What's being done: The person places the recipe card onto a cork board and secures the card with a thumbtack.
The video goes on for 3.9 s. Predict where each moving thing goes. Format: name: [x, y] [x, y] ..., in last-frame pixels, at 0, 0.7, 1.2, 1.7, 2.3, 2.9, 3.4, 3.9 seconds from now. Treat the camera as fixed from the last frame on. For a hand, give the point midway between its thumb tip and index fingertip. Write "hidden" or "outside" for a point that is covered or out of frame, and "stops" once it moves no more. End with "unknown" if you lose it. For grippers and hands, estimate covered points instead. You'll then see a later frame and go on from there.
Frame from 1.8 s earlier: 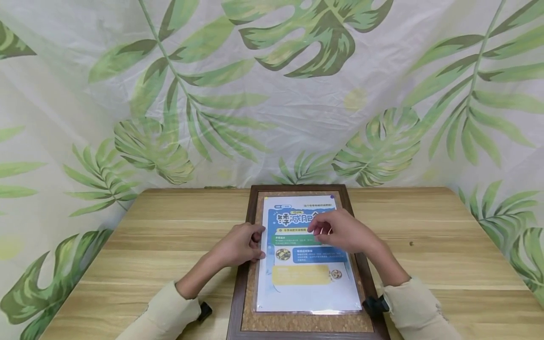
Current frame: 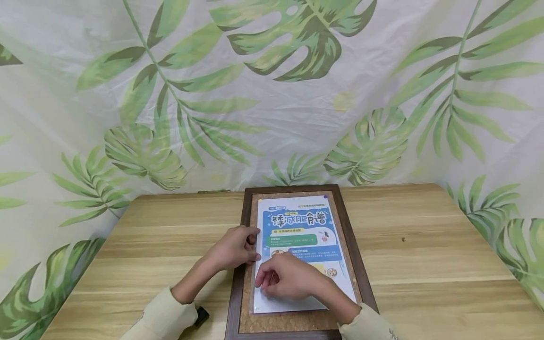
green thumbtack: [260, 289] [254, 308] stops
right hand: [254, 288] [247, 305] stops

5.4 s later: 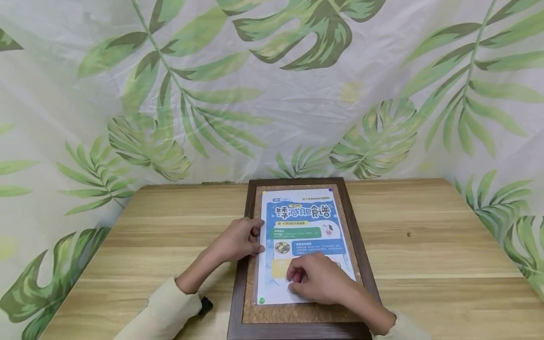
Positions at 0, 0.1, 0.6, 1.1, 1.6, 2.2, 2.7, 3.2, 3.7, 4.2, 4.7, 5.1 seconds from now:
right hand: [279, 285] [282, 284] [287, 284] [301, 277] [315, 269] [332, 262] [344, 258] [359, 247] [377, 237] [392, 230] stops

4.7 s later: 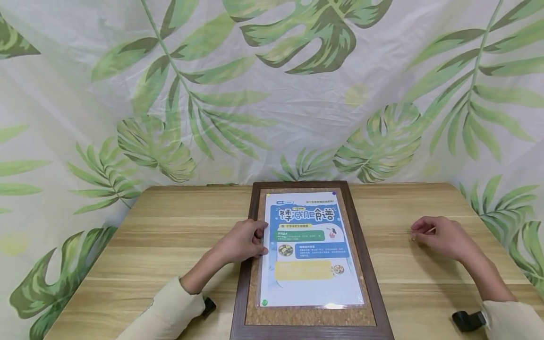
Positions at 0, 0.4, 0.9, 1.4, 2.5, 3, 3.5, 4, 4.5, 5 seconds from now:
small brass thumbtack: [413, 238] [412, 237] [411, 236] [409, 235] [394, 236] [383, 239] [370, 245] [361, 257] [355, 269] [350, 286]
right hand: [400, 233] [398, 236] [397, 235] [397, 235] [382, 237] [372, 240] [359, 245] [351, 257] [344, 270] [339, 286]

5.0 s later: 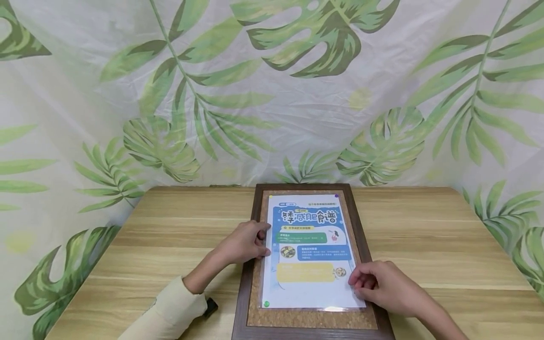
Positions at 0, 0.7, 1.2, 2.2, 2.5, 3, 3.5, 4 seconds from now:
small brass thumbtack: [353, 288] [356, 300] stops
right hand: [341, 289] [344, 299] stops

